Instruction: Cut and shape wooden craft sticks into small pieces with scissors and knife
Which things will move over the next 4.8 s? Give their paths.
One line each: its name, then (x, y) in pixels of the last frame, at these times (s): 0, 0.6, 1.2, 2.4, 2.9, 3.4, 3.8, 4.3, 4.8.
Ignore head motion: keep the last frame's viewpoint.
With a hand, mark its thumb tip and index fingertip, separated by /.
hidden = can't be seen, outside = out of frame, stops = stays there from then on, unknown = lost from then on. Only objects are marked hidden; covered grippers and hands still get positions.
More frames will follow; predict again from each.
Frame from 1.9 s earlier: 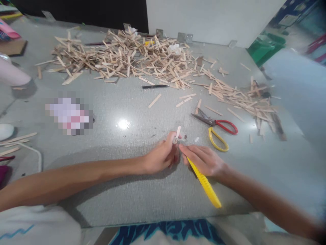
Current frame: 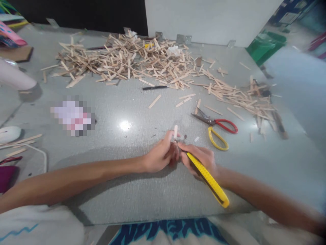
yellow utility knife: (205, 174) (204, 160) (198, 152) stops
scissors with red and yellow handles: (213, 125) (213, 125) (211, 124) (208, 159) (204, 167) (202, 167) (203, 163) stops
wooden craft stick: (176, 134) (180, 125) (185, 121) (166, 119) (171, 128) (171, 131) (175, 122) stops
left hand: (179, 152)/(180, 141) (179, 133)/(180, 132) (178, 106)/(172, 113) (167, 99)/(163, 117) (174, 112)/(170, 128) (175, 117)/(167, 134) (183, 115)/(175, 130) (179, 113)/(178, 131) (182, 114)/(180, 131)
right hand: (184, 154)/(177, 145) (196, 141)/(186, 133) (217, 134)/(216, 133) (215, 172)/(209, 182) (211, 180)/(200, 177) (198, 174)/(201, 176) (194, 169)/(211, 183) (196, 168)/(201, 175) (195, 169)/(196, 169)

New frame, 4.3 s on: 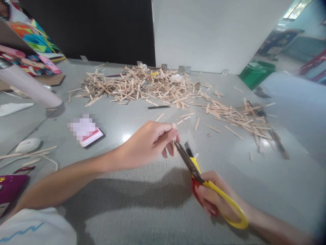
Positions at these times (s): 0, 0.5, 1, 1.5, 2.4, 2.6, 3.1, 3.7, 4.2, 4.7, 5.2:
wooden craft stick: (175, 140) (176, 140) (176, 140) (174, 142) (174, 142) (173, 143) (171, 146) (169, 147) (169, 147) (168, 146) (166, 146)
left hand: (178, 131)/(178, 147) (181, 132)/(179, 147) (181, 133)/(179, 148) (177, 136)/(174, 151) (181, 133)/(178, 148) (180, 133)/(177, 148) (180, 138)/(173, 153) (179, 140)/(173, 153) (181, 139)/(174, 153) (179, 140)/(171, 153) (183, 145)/(165, 156)
right hand: (195, 185)/(201, 194) (195, 187)/(197, 187) (190, 185)/(202, 199) (193, 182)/(213, 208) (195, 183)/(213, 206) (194, 182)/(215, 207) (194, 184)/(218, 209) (197, 191)/(213, 212) (195, 186)/(213, 208) (194, 183)/(216, 207) (191, 184)/(206, 199)

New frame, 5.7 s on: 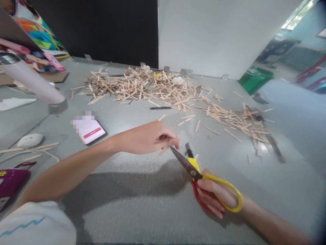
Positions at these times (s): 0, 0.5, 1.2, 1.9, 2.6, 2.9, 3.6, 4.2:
scissors with red and yellow handles: (199, 177) (200, 172) (203, 169) (207, 172) (203, 182) (202, 180) (192, 169) (192, 171)
wooden craft stick: (168, 145) (172, 139) (175, 120) (176, 127) (178, 143) (177, 143) (164, 128) (165, 128)
left hand: (184, 144)/(173, 154) (179, 135)/(172, 146) (173, 119)/(173, 121) (172, 123)/(176, 127) (176, 138)/(180, 141) (177, 137)/(181, 140) (162, 121)/(170, 122) (167, 121)/(166, 128)
right hand: (195, 180)/(215, 203) (197, 174)/(213, 196) (202, 167)/(203, 192) (206, 175)/(210, 199) (199, 193)/(206, 201) (196, 189)/(206, 200) (177, 178)/(198, 193) (185, 177)/(190, 188)

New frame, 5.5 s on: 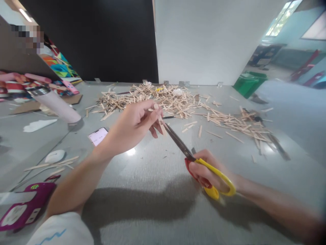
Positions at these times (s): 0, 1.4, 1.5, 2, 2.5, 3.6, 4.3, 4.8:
scissors with red and yellow handles: (194, 160) (192, 157) (194, 155) (199, 138) (212, 131) stops
wooden craft stick: (160, 122) (163, 125) (161, 123) (156, 123) (156, 118) (184, 144) (186, 147) (187, 147)
left hand: (165, 111)/(161, 121) (170, 116)/(164, 127) (169, 114)/(163, 125) (163, 116)/(159, 115) (158, 114)/(155, 115) (188, 157)/(193, 137) (187, 164)/(196, 143) (189, 163)/(196, 143)
right hand: (184, 167)/(200, 179) (186, 160)/(211, 189) (189, 157)/(212, 187) (190, 141)/(205, 155) (209, 134)/(220, 139) (189, 149)/(185, 148) (192, 150)/(189, 155) (192, 147)/(190, 150)

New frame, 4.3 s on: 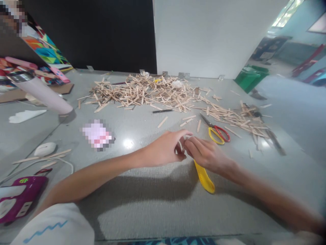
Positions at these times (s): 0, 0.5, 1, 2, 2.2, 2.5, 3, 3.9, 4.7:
wooden craft stick: (184, 142) (185, 142) (184, 143) (187, 139) (187, 130) (188, 132) (190, 142) (187, 145) (190, 133)
left hand: (185, 158)/(195, 138) (187, 158)/(195, 138) (186, 158)/(194, 137) (187, 155)/(194, 131) (189, 146)/(191, 132) (190, 145)/(190, 144) (186, 147)/(188, 146) (190, 142)/(195, 150) (187, 145)/(188, 141)
right hand: (190, 145)/(187, 150) (191, 141)/(188, 144) (190, 146)/(187, 150) (199, 137)/(196, 143) (204, 135)/(203, 143) (198, 137)/(200, 145) (202, 138)/(204, 141) (203, 139)/(203, 140) unknown

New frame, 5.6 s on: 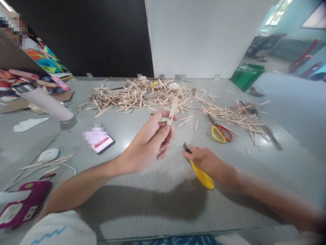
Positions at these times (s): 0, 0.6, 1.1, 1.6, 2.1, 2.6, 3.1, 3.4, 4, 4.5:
yellow utility knife: (199, 171) (201, 150) (188, 143) (186, 142) (187, 143) (186, 143) (186, 143) (186, 143) (186, 148) (185, 147)
wooden craft stick: (172, 115) (173, 142) (174, 143) stops
left hand: (175, 126)/(176, 122) (177, 147)/(177, 146) (178, 150)/(178, 148) (177, 151)/(178, 149) (177, 150)/(177, 149) (178, 154)/(179, 149) (178, 153)/(178, 149) (178, 152)/(178, 149) (178, 155)/(178, 148) (179, 156)/(178, 149)
right hand: (196, 154)/(187, 156) (185, 144)/(185, 143) (184, 150)/(182, 149) (184, 150)/(181, 149) (183, 151)/(181, 150) (184, 150)/(181, 151) (183, 150)/(182, 151) (183, 150)/(181, 149) (183, 151)/(180, 153) (181, 151)/(181, 153)

